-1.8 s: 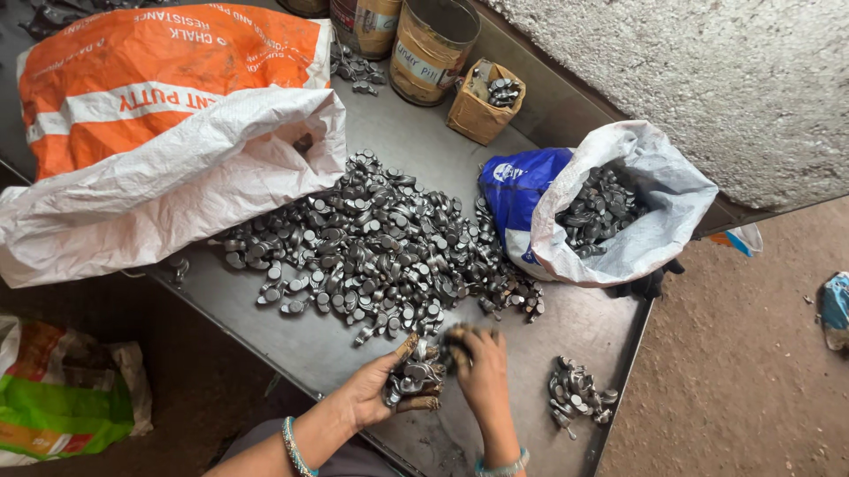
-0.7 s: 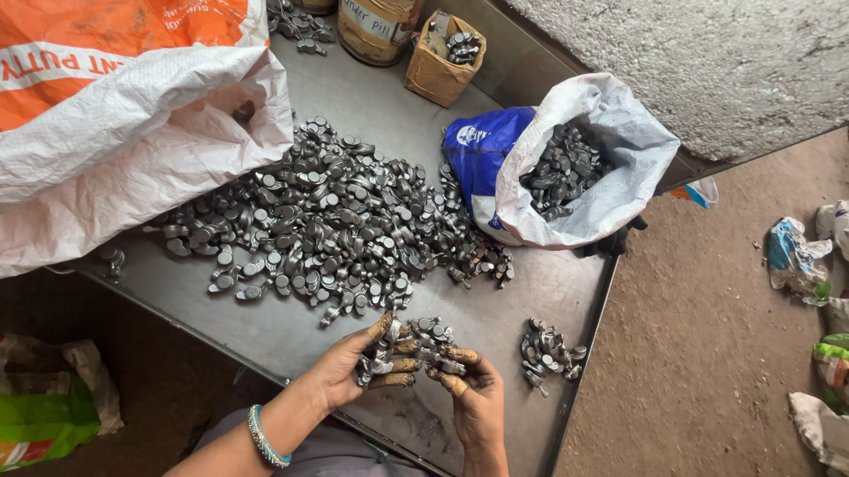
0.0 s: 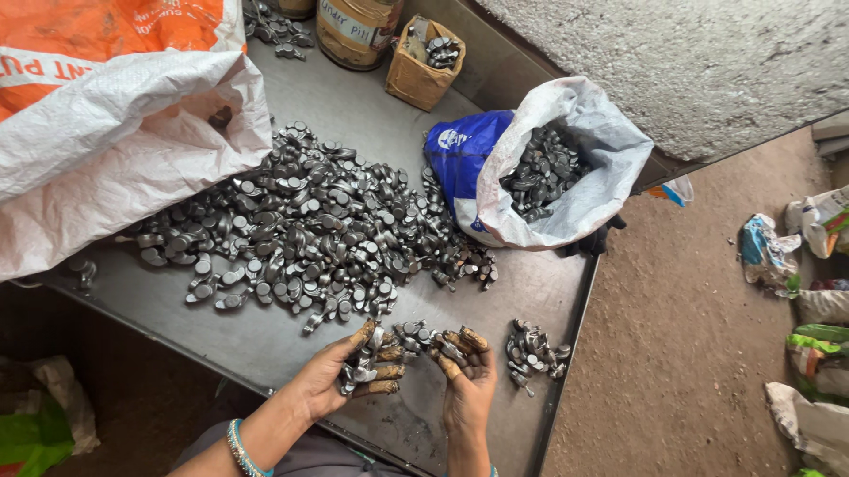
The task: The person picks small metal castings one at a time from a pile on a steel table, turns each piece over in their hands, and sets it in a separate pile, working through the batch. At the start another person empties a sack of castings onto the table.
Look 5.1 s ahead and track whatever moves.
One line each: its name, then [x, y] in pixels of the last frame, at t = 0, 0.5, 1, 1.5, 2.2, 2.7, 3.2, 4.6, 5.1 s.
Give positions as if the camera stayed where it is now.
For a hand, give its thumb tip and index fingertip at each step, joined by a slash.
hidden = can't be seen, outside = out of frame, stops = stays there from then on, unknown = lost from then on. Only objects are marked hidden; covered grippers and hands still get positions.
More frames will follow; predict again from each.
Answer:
small grey metal casting: [452, 352] [482, 338] hidden hidden hidden hidden hidden hidden hidden
small grey metal casting: hidden hidden [437, 344] [463, 361] [510, 350] hidden hidden hidden hidden
small grey metal casting: hidden hidden hidden hidden hidden [425, 325] [463, 349] [450, 354] [472, 347]
right hand: [446, 359]/[466, 336] [478, 344]/[489, 333] [426, 356]/[442, 329] [479, 363]/[470, 347] [521, 358]/[519, 349] [427, 338]/[431, 310] [475, 354]/[468, 339] [452, 367]/[466, 337] [482, 358]/[484, 342]

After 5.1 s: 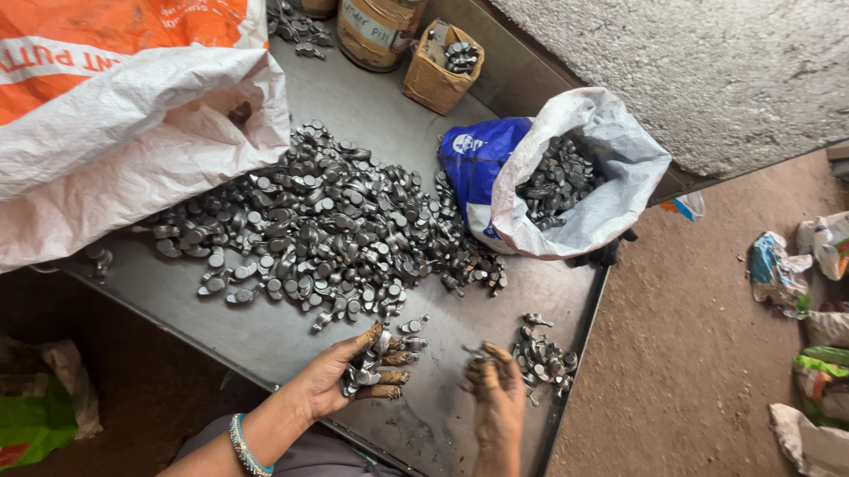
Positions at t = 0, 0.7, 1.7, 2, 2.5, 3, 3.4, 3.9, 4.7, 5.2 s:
handful of small metal castings: [366, 366] [358, 361] [377, 367] [375, 366] [385, 365] [379, 359] [376, 354] [512, 267] hidden hidden
small grey metal casting: hidden [417, 320] [429, 355] [426, 357] hidden hidden hidden hidden hidden hidden
left hand: [369, 332]/[392, 343] [362, 328]/[384, 338] [380, 332]/[404, 345] [377, 332]/[401, 344] [377, 334]/[403, 348] [371, 325]/[397, 341] [366, 322]/[388, 338] [512, 224]/[532, 246] [420, 351]/[420, 330] [397, 360]/[393, 344]
right hand: [488, 366]/[491, 350] [431, 330]/[426, 313] [453, 362]/[445, 357] [445, 369]/[441, 361] [451, 348]/[431, 349] [436, 359]/[440, 343] [430, 355]/[436, 338] [411, 355]/[411, 337] [424, 370]/[446, 351] [449, 384]/[455, 367]

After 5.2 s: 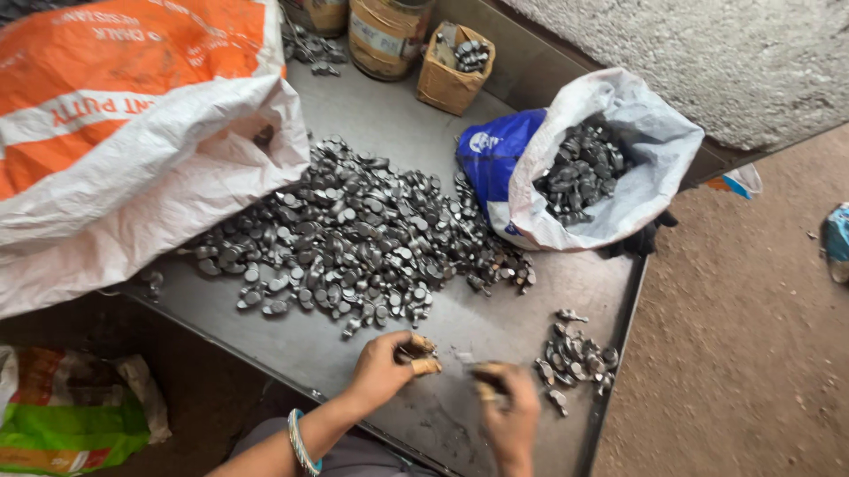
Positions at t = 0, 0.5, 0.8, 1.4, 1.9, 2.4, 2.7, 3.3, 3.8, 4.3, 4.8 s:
small grey metal casting: hidden [422, 352] [423, 351] [462, 362] [450, 364] [447, 361] [448, 363] [453, 364] stops
left hand: [430, 362]/[426, 347] [353, 342]/[367, 282] [356, 338]/[367, 287] [428, 374]/[429, 328] [435, 369]/[432, 351] [431, 366]/[431, 350] [432, 369]/[433, 355] [433, 360]/[439, 353] [434, 359]/[440, 359] [431, 352]/[435, 353] [436, 357]/[441, 353]
right hand: [485, 384]/[489, 367] [412, 368]/[427, 332] [420, 358]/[427, 336] [477, 368]/[473, 350] [465, 380]/[469, 354] [467, 371]/[467, 355] [470, 369]/[467, 356] [471, 366]/[465, 358] [471, 361]/[459, 358] [477, 362]/[470, 359] [476, 361]/[469, 352]

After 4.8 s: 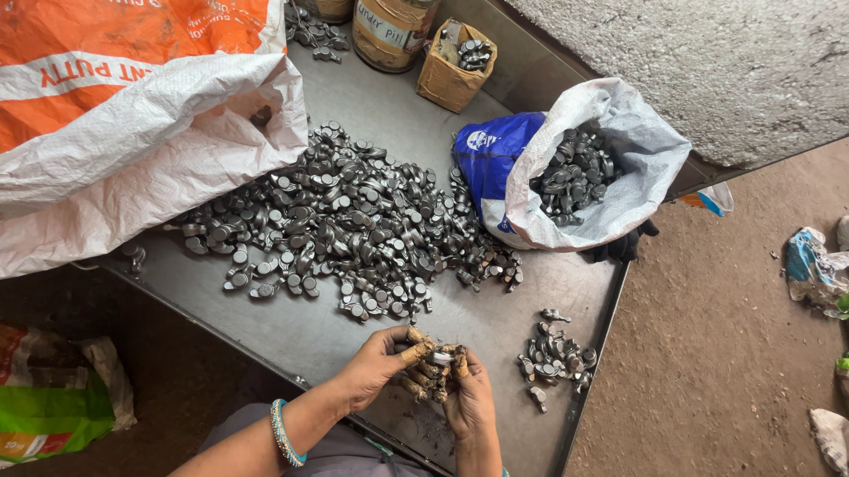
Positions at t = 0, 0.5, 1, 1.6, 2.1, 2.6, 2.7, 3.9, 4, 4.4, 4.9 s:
small grey metal casting: [442, 356] [412, 339] [358, 282] [349, 277] hidden hidden hidden hidden hidden hidden hidden
small grey metal casting: hidden hidden [422, 362] [421, 359] [422, 357] [424, 355] [432, 357] [432, 369] [431, 369] [545, 376] hidden
left hand: [422, 351]/[427, 348] [414, 352]/[405, 337] [368, 293]/[350, 280] [355, 283]/[338, 276] [383, 217]/[353, 203] [389, 194]/[371, 170] [380, 247]/[368, 226] [415, 360]/[418, 350] [414, 358]/[418, 348] [369, 336]/[365, 288] [358, 329]/[359, 275]
right hand: [459, 358]/[453, 348] [460, 346]/[444, 337] [412, 375]/[430, 332] [414, 369]/[425, 330] [402, 348]/[415, 310] [416, 360]/[429, 330] [425, 368]/[441, 340] [430, 385]/[443, 357] [429, 386]/[443, 357] [531, 370]/[545, 364] [407, 337]/[420, 318]

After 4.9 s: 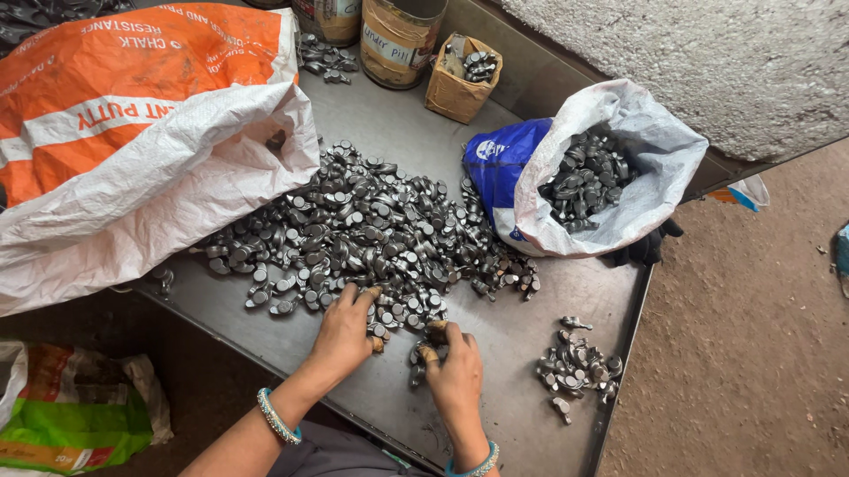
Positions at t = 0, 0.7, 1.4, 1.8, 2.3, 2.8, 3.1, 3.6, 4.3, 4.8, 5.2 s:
small grey metal casting: hidden [476, 376] [519, 360] stops
small grey metal casting: hidden hidden [447, 367] [573, 384] hidden hidden hidden hidden hidden hidden hidden
small grey metal casting: hidden hidden hidden [432, 378] [456, 359] [452, 377] [449, 378] [449, 383] [537, 323] stops
small grey metal casting: hidden hidden hidden hidden hidden hidden hidden hidden [428, 367] [454, 374] [556, 377]
left hand: [377, 342]/[376, 289] [434, 382]/[432, 330] [437, 375]/[434, 357] [415, 382]/[410, 327] [415, 372]/[413, 338] [451, 390]/[447, 362] [442, 383]/[439, 363] [438, 374]/[436, 362] [404, 353]/[404, 332] [437, 369]/[433, 353] [436, 381]/[426, 359]
right hand: [425, 349]/[437, 329] [495, 380]/[508, 367] [462, 383]/[472, 367] [547, 381]/[560, 363] [475, 365]/[481, 354] [476, 382]/[488, 367] [474, 382]/[483, 363] [466, 381]/[467, 368] [439, 378]/[447, 355] [462, 385]/[483, 368] [538, 371]/[543, 363]

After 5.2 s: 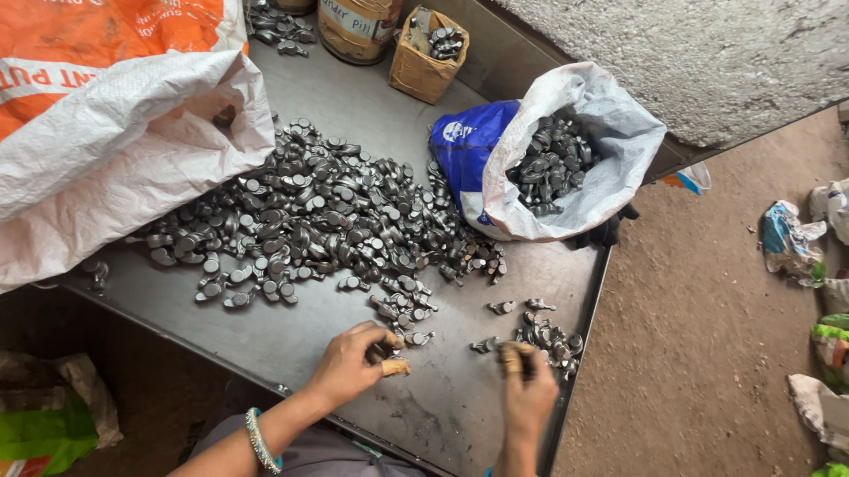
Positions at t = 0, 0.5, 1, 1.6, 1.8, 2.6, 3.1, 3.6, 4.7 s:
small grey metal casting: hidden [395, 363] [396, 363] [415, 364] [417, 365] hidden hidden hidden hidden
small grey metal casting: hidden hidden hidden hidden hidden [420, 337] [442, 347] [451, 363] hidden
small grey metal casting: hidden hidden hidden hidden hidden [397, 340] [397, 349] [402, 354] [415, 338]
left hand: [403, 368]/[394, 347] [380, 380]/[386, 350] [392, 376]/[387, 355] [399, 368]/[396, 360] [397, 365]/[396, 361] [393, 365]/[402, 323] [391, 367]/[396, 337] [396, 371]/[400, 342] [385, 342]/[385, 305]
right hand: [503, 353]/[508, 345] [487, 322]/[497, 299] [525, 344]/[536, 331] [425, 373]/[434, 353] [428, 372]/[434, 355] [458, 355]/[468, 337] [450, 352]/[449, 337] [461, 372]/[453, 348] [425, 336]/[431, 327]

